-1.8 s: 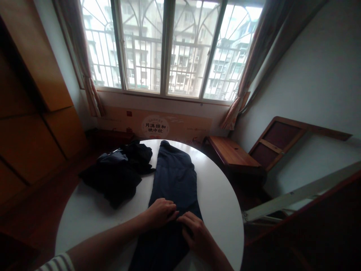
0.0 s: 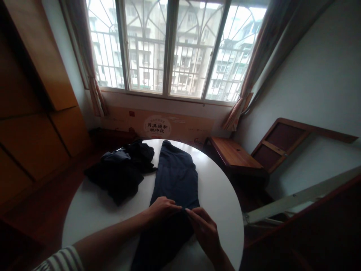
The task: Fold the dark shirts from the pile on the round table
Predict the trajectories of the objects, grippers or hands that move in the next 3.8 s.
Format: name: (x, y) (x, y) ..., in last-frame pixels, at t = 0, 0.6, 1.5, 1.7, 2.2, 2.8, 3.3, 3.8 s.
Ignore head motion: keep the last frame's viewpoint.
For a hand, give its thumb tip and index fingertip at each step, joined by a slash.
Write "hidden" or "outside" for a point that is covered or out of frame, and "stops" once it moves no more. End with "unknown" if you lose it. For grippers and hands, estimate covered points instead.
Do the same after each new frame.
right hand: (191, 218)/(185, 210) (188, 218)/(181, 213) (186, 220)/(180, 216) stops

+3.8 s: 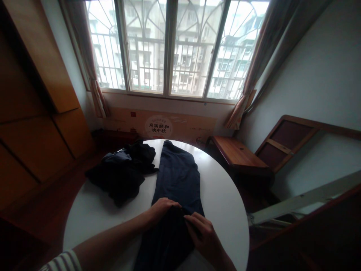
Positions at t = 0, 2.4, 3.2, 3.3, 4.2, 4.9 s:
navy blue button-up shirt: (176, 197) (177, 178) (176, 172) (176, 173) (177, 203) (184, 233)
left hand: (176, 213)/(181, 211) (164, 146)/(161, 150) (162, 199)/(168, 185) (154, 197)/(163, 190) (159, 189)/(151, 180) (154, 199)/(156, 190)

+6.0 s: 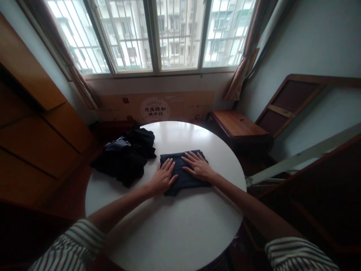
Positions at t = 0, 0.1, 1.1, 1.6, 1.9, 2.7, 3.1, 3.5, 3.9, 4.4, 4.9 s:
navy blue button-up shirt: (182, 172) (183, 173) (185, 186) (181, 186) (180, 186) (184, 183) (183, 180) (204, 161) (203, 165) (202, 164) (190, 148)
left hand: (178, 175)/(177, 163) (177, 183)/(175, 167) (177, 156)/(176, 154) (181, 154)/(179, 156) (187, 161)/(188, 158) (189, 221)/(188, 199) (176, 205)/(191, 195) (198, 176)/(210, 170) (193, 183)/(202, 174) (189, 187)/(201, 179) (178, 166)/(187, 160)
right hand: (183, 168)/(181, 157) (187, 165)/(186, 155) (183, 165)/(183, 155) (197, 208)/(190, 190) (196, 206)/(191, 192) (182, 160)/(180, 153) (189, 184)/(183, 174) (209, 164)/(203, 156) (204, 149)/(208, 152) (203, 148)/(206, 144) (203, 149)/(202, 140)

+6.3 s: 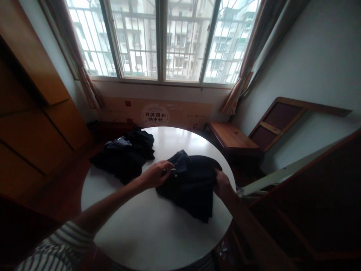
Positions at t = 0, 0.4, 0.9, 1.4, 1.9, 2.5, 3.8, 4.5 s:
navy blue button-up shirt: (191, 183) (190, 185) (181, 152) (178, 157) (183, 163) (178, 179) (180, 184) (182, 179)
left hand: (171, 173)/(175, 168) (166, 175)/(165, 175) (151, 120)/(148, 120) (165, 173)/(172, 163) (145, 144)/(147, 142) (140, 180)/(140, 173) (180, 146)/(177, 141) (179, 166)/(176, 169)
right hand: (206, 172)/(203, 163) (211, 165)/(205, 166) (205, 127)/(208, 126) (188, 182)/(185, 169) (221, 164)/(223, 166) (225, 189)/(219, 190) (183, 148)/(182, 144) (205, 233)/(203, 237)

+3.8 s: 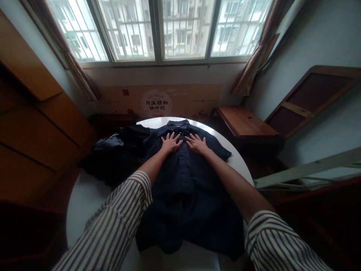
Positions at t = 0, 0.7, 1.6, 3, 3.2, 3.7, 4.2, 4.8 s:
navy blue button-up shirt: (184, 184) (185, 187) (180, 191) (184, 187) (185, 186) (186, 189) (185, 190) (182, 196)
left hand: (183, 141)/(180, 134) (180, 171)/(177, 174) (124, 236)/(123, 247) (180, 150)/(181, 143) (180, 151)/(181, 143) (180, 150)/(181, 144) (151, 142)/(148, 139) (129, 122)/(126, 116)
right hand: (186, 143)/(185, 137) (216, 264)/(213, 268) (221, 226)/(212, 227) (217, 140)/(223, 139) (223, 144)/(225, 145) (210, 149)/(210, 145) (149, 244)/(143, 208) outside/(129, 251)

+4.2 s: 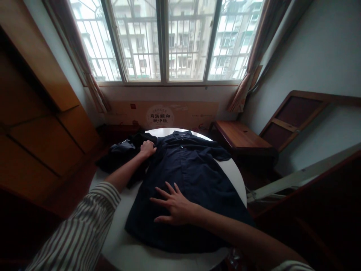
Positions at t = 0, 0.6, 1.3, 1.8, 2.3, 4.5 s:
navy blue button-up shirt: (186, 188) (184, 191) (183, 188) (179, 184) (180, 186) (183, 194)
left hand: (157, 148)/(154, 145) (140, 130)/(138, 126) (181, 152)/(178, 146) (175, 151)/(173, 143) (176, 150)/(173, 146) (187, 172)/(188, 165)
right hand: (157, 226)/(151, 200) outside/(142, 228) (155, 218)/(154, 216) (169, 143)/(167, 142) (176, 143)/(174, 139) (217, 144)/(218, 147)

